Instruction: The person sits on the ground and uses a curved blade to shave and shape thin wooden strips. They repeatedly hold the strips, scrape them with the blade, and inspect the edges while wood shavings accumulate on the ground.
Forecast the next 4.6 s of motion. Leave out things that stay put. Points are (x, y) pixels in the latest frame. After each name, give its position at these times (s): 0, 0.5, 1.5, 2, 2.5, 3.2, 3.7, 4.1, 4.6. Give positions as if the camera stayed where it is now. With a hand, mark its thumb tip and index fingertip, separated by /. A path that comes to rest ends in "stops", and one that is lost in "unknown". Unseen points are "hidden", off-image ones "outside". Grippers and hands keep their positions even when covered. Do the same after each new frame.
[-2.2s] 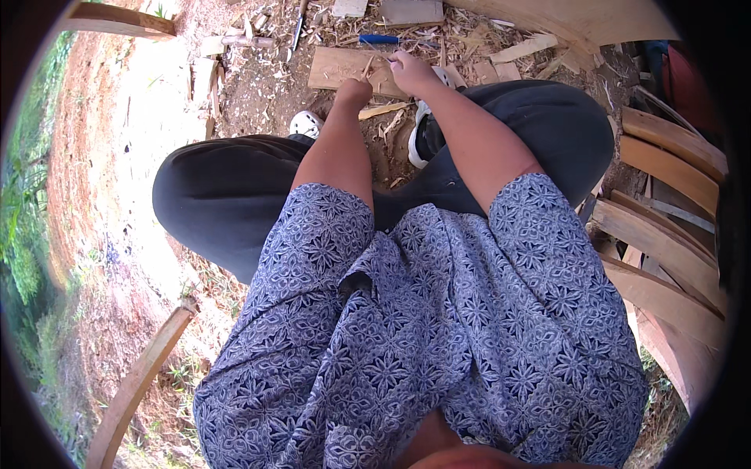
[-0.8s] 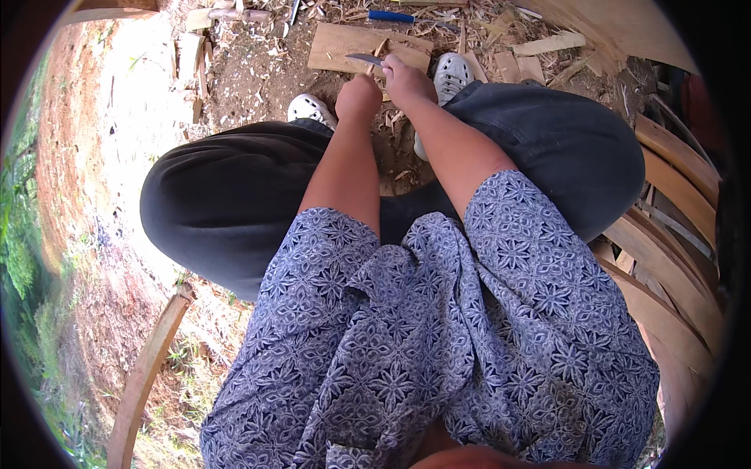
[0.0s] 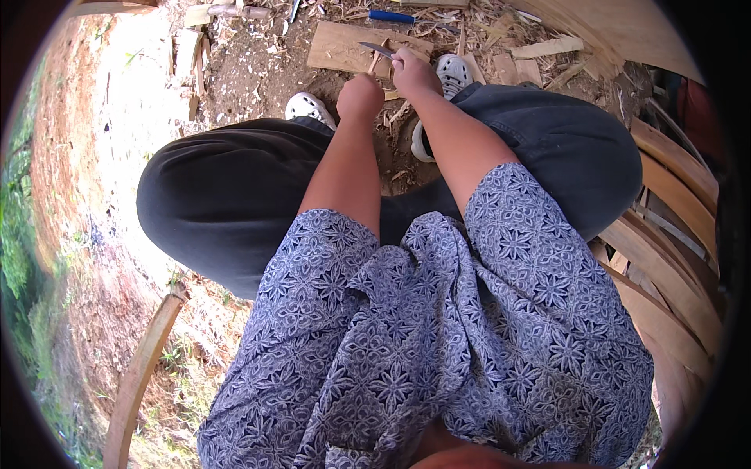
curved-blade knife: (383, 50) (387, 46) (380, 45) (386, 40) (388, 48) (385, 45) (400, 47) (391, 49) (389, 47)

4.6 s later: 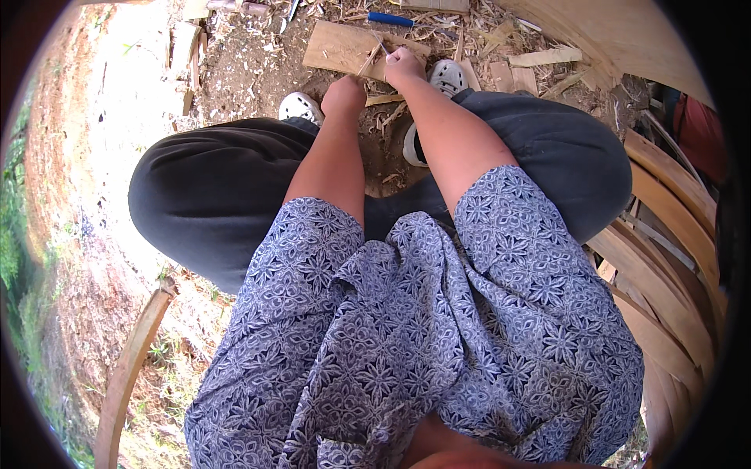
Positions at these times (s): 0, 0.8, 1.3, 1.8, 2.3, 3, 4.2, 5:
curved-blade knife: (386, 50) (390, 53) (388, 55) (393, 56) (393, 54) (394, 54) (392, 55) outside
thin wooden strip: (367, 62) (366, 64) (367, 65) (367, 61) (367, 63) (368, 62) (369, 63) outside
left hand: (361, 81)/(355, 82) (356, 79)/(351, 83) (360, 76)/(354, 84) (360, 73)/(353, 80) (359, 75)/(353, 80) (362, 76)/(353, 79) (359, 77)/(350, 83) outside
right hand: (388, 58)/(390, 61) (393, 58)/(397, 64) (390, 59)/(397, 64) (396, 60)/(400, 68) (396, 59)/(404, 73) (398, 58)/(404, 71) (395, 59)/(405, 71) outside

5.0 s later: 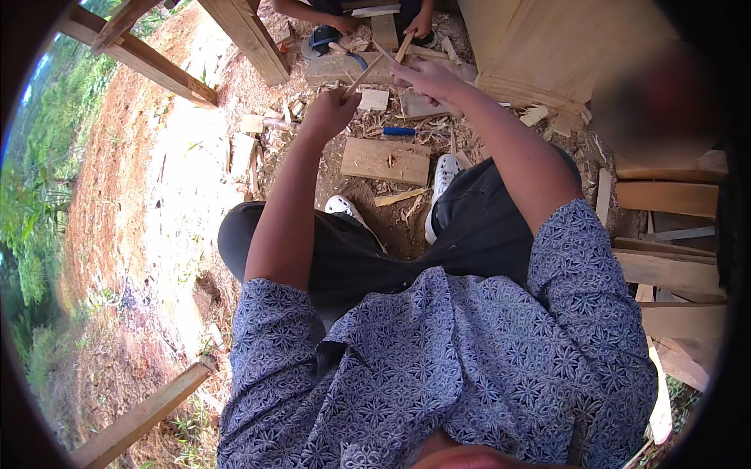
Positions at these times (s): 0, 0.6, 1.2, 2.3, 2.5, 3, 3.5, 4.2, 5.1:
curved-blade knife: (388, 56) (439, 35) (464, 31) (368, 78) (368, 77) (475, 18) (398, 52) (375, 67) (381, 70)
thin wooden strip: (361, 77) (383, 69) (390, 56) (375, 49) (374, 45) (365, 44) (355, 34) (377, 36) (372, 51)
left hand: (360, 98)/(347, 108) (366, 86)/(356, 80) (367, 78)/(383, 96) (370, 89)/(379, 79) (367, 89)/(382, 82) (354, 80)/(375, 73) (354, 71)/(363, 58) (361, 83)/(365, 101) (359, 86)/(374, 80)
right hand: (392, 67)/(407, 87) (415, 52)/(427, 62) (427, 46)/(417, 53) (395, 91)/(388, 80) (396, 87)/(389, 77) (469, 28)/(469, 19) (414, 68)/(405, 52) (399, 83)/(392, 65) (395, 95)/(387, 85)

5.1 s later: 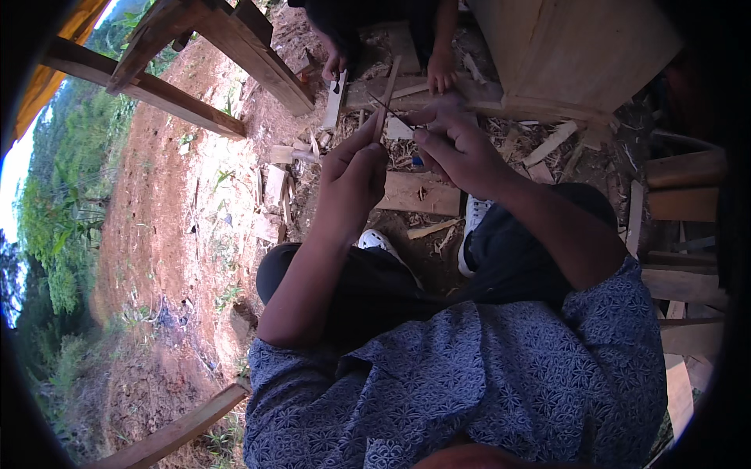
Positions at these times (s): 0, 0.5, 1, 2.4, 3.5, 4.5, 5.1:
curved-blade knife: (399, 118) (395, 121) (383, 115) (405, 189) (403, 187) (417, 198) (413, 197)
thin wooden strip: (386, 102) (399, 92) (378, 91) (395, 182) (395, 181) (401, 188) (400, 188)
left hand: (377, 143)/(392, 134) (388, 147)/(400, 141) (379, 143)/(388, 136) (386, 171)/(384, 169) (382, 171)/(375, 175) stops
right hand: (416, 145)/(407, 134) (413, 135)/(431, 135) (397, 142)/(418, 142) (416, 207)/(415, 196) (415, 214)/(408, 188) (418, 212)/(417, 192) (418, 217)/(414, 195)

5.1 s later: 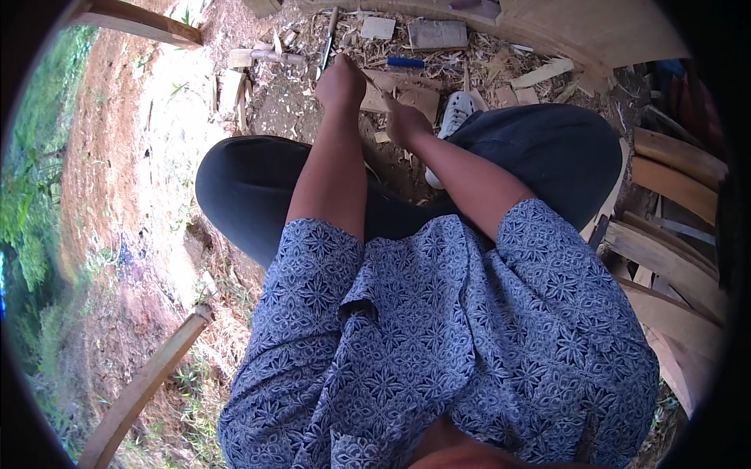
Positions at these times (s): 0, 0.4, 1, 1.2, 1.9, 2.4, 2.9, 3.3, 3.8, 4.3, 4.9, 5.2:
curved-blade knife: (386, 95) (369, 80) (385, 97) (376, 83) (379, 90) (369, 83) (384, 94) (388, 94) (388, 91) (382, 88) (377, 91) (375, 83)
right hand: (389, 117)/(387, 93) (381, 102)/(379, 80) (393, 118)/(388, 93) (390, 115)/(385, 86) (395, 122)/(389, 95) (394, 120)/(387, 92) (392, 119)/(392, 92) (386, 115)/(389, 93) (386, 108)/(389, 88) (386, 110)/(391, 90) (386, 116)/(385, 89) (388, 113)/(384, 85)

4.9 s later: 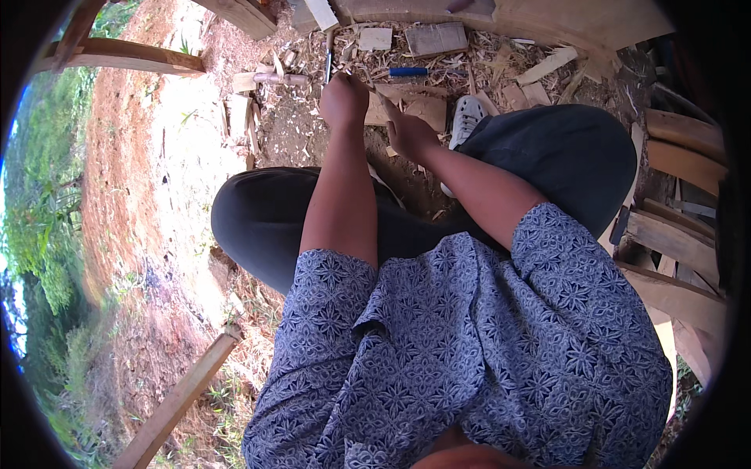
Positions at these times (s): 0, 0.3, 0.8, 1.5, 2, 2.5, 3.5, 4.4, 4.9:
curved-blade knife: (385, 106) (382, 98) (400, 112) (391, 106) (400, 109) (380, 96) (403, 107) (400, 104) (395, 105)
right hand: (397, 131)/(393, 102) (398, 128)/(391, 99) (405, 138)/(397, 108) (399, 137)/(396, 106) (406, 141)/(404, 113) (393, 127)/(392, 101) (404, 133)/(403, 107) (404, 132)/(401, 110) (396, 125)/(396, 101)

